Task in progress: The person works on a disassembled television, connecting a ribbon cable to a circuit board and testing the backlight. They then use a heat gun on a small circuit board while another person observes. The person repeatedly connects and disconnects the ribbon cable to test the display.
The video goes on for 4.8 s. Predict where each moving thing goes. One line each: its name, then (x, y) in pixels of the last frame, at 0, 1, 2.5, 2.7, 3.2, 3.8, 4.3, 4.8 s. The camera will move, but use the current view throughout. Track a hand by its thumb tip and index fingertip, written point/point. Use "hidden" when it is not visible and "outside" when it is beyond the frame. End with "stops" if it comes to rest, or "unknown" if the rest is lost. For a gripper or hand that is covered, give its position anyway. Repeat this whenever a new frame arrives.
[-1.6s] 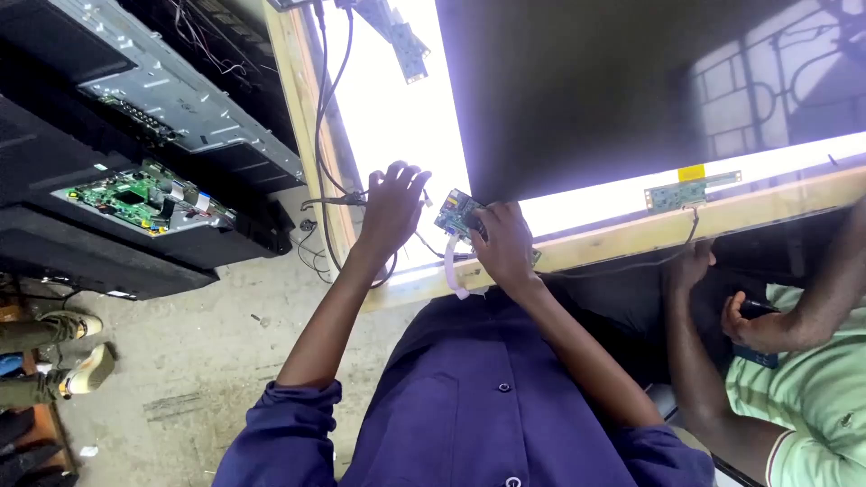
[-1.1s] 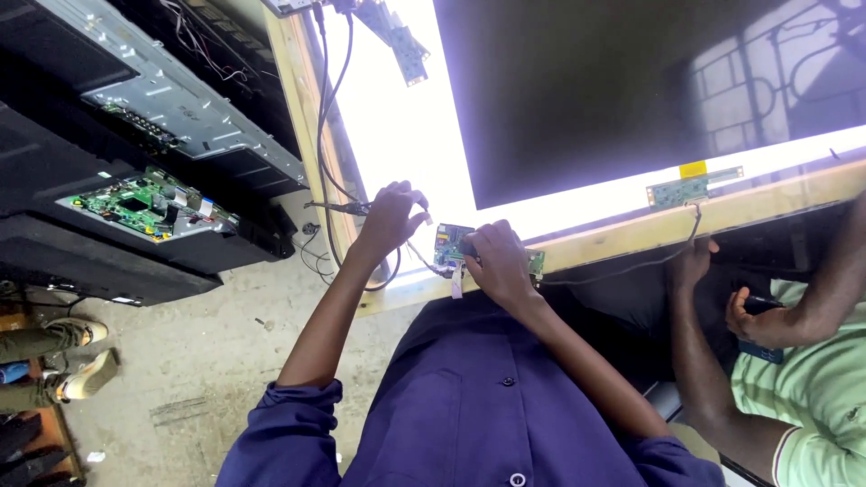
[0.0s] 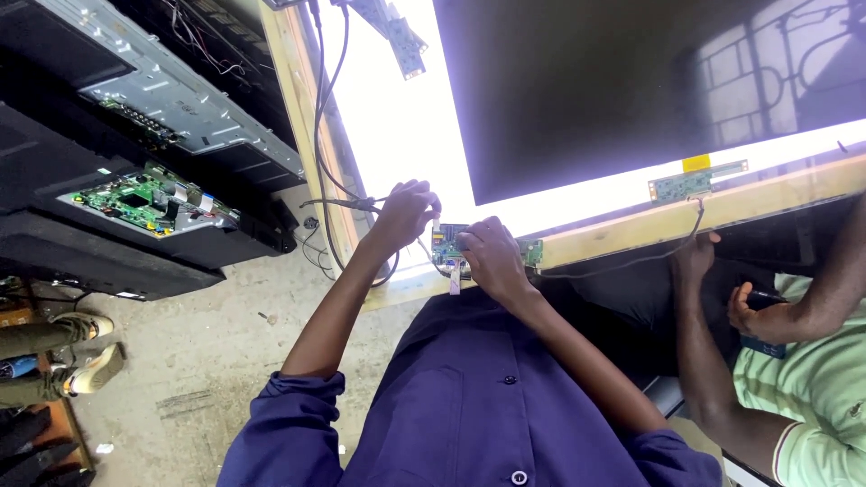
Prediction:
narrow yellow button board: hidden hidden hidden hidden (571, 310) (581, 413) (505, 376) (497, 347)
white ribbon cable with small LED board: (455, 280) (455, 280) (453, 285) (468, 300) (493, 355) (549, 365) (511, 351) (493, 344)
left hand: (441, 214)/(436, 206) (439, 217)/(436, 214) (470, 288)/(458, 303) (481, 303)/(487, 310) (489, 349)/(495, 351) (556, 371)/(563, 382) (515, 374)/(527, 371) (496, 349)/(505, 355)
right hand: (464, 251)/(460, 241) (461, 244)/(460, 238) (505, 328)/(499, 321) (500, 328)/(493, 324) (567, 313)/(557, 310) (568, 403)/(567, 374) (544, 376)/(551, 358) (517, 357)/(507, 349)

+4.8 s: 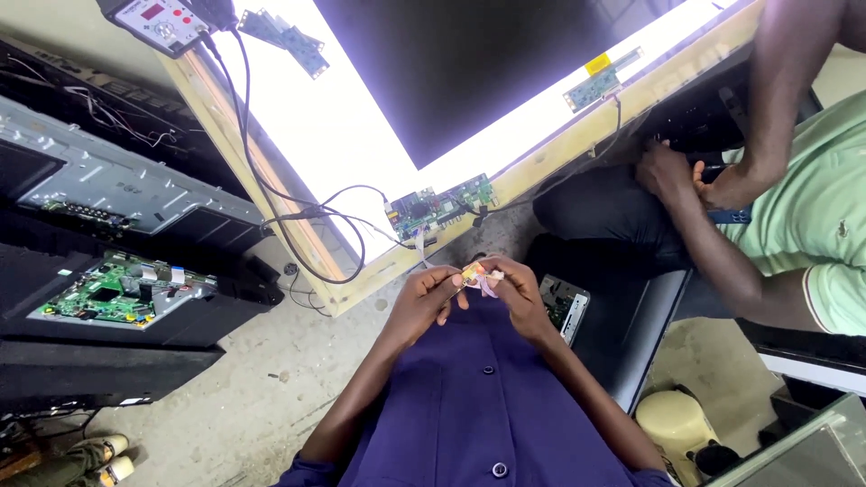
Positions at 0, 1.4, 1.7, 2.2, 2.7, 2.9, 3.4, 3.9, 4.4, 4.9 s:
narrow yellow button board: (463, 276) (468, 257) (467, 257) (465, 256) (463, 256) (463, 257) (464, 258) (464, 255) (464, 256) (453, 264)
white ribbon cable with small LED board: (453, 269) (475, 281) stops
left hand: (461, 276)/(473, 282) (437, 269)/(441, 290) (433, 266)/(438, 291) (430, 265)/(437, 288) (427, 267)/(434, 291) (427, 267)/(434, 291) (431, 269)/(435, 291) (433, 267)/(435, 290) (431, 267)/(436, 292) (445, 268)/(449, 261)
right hand: (484, 279)/(474, 276) (496, 257)/(489, 252) (493, 258)/(486, 253) (490, 255)/(483, 250) (486, 257)/(480, 253) (486, 257)/(480, 254) (487, 258)/(481, 254) (488, 255)/(483, 251) (486, 255)/(482, 249) (467, 263)/(465, 256)

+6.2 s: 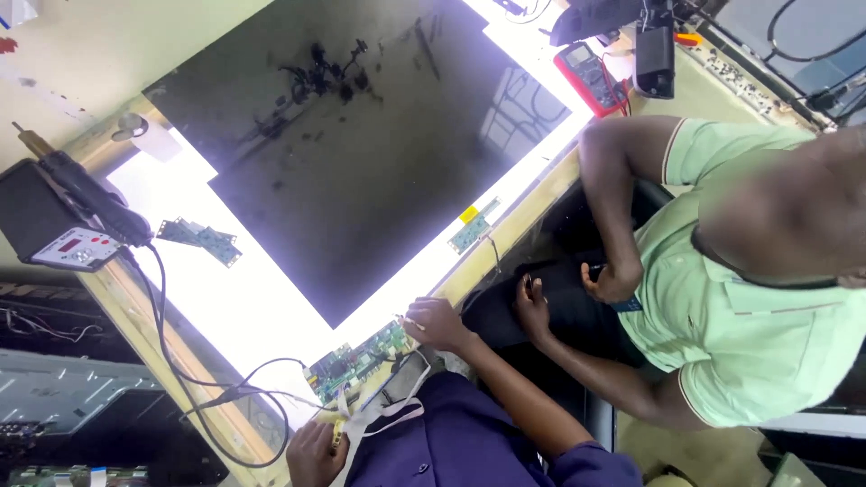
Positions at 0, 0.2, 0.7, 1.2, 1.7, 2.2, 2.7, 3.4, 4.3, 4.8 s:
white ribbon cable with small LED board: (386, 421) (390, 406) (394, 404) stops
left hand: (342, 429)/(330, 443) (340, 423)/(335, 434) (337, 424)/(327, 441) (337, 420)/(327, 438) (340, 419)/(330, 438) (341, 418)/(336, 418) (343, 417)/(339, 423) (343, 422)/(338, 408) (339, 417)/(334, 428) (339, 420)/(332, 428)

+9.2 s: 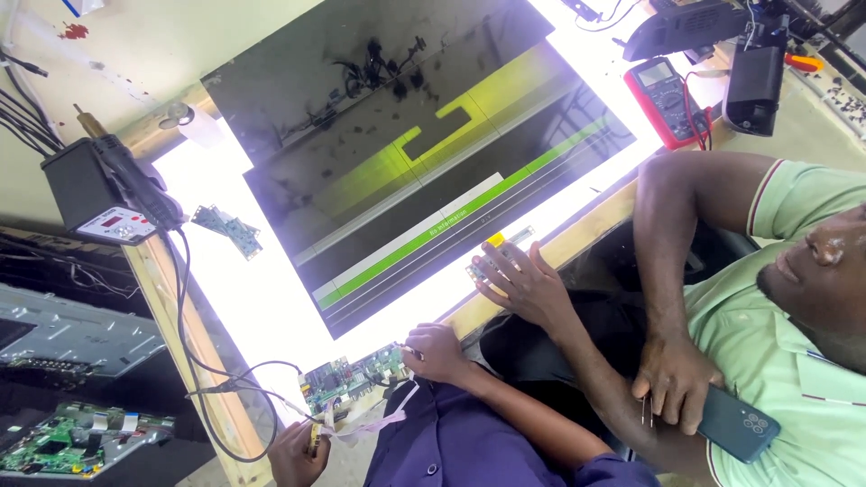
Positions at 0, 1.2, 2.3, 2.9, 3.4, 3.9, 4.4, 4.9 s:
right hand: (401, 346)/(418, 359) (403, 347)/(420, 357) (403, 346)/(419, 358) (401, 346)/(418, 357) (401, 346)/(418, 359) (401, 347)/(417, 360) (402, 347)/(420, 359) (403, 364)/(408, 363)

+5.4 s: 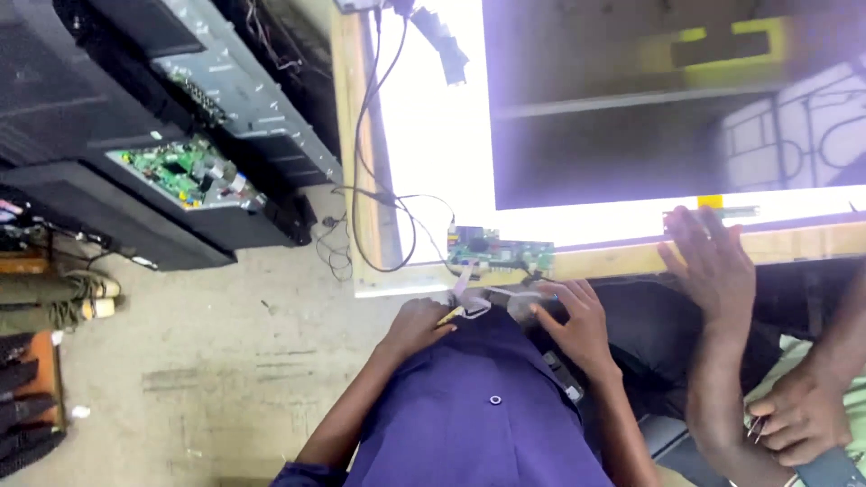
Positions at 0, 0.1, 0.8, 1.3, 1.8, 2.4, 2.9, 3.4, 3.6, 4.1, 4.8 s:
white ribbon cable with small LED board: (478, 300) (478, 304) (477, 291) (464, 300) (469, 282) stops
left hand: (452, 327)/(445, 317) (448, 329)/(443, 319) (445, 304)/(444, 302) (441, 317)/(444, 299) (450, 291)/(444, 290) (456, 219)/(454, 215) (455, 227)/(458, 223) (452, 227)/(454, 222) (451, 226)/(455, 220) (451, 220)/(454, 216) (455, 208)/(464, 188)
right hand: (532, 308)/(537, 290) (501, 296)/(504, 286) (416, 256)/(418, 256) (475, 319)/(472, 304) (505, 273)/(495, 266) (477, 245)/(480, 248) (475, 245)/(481, 249) (482, 249)/(480, 253) (479, 250)/(482, 253) (474, 250)/(480, 253) (483, 256)/(486, 245)

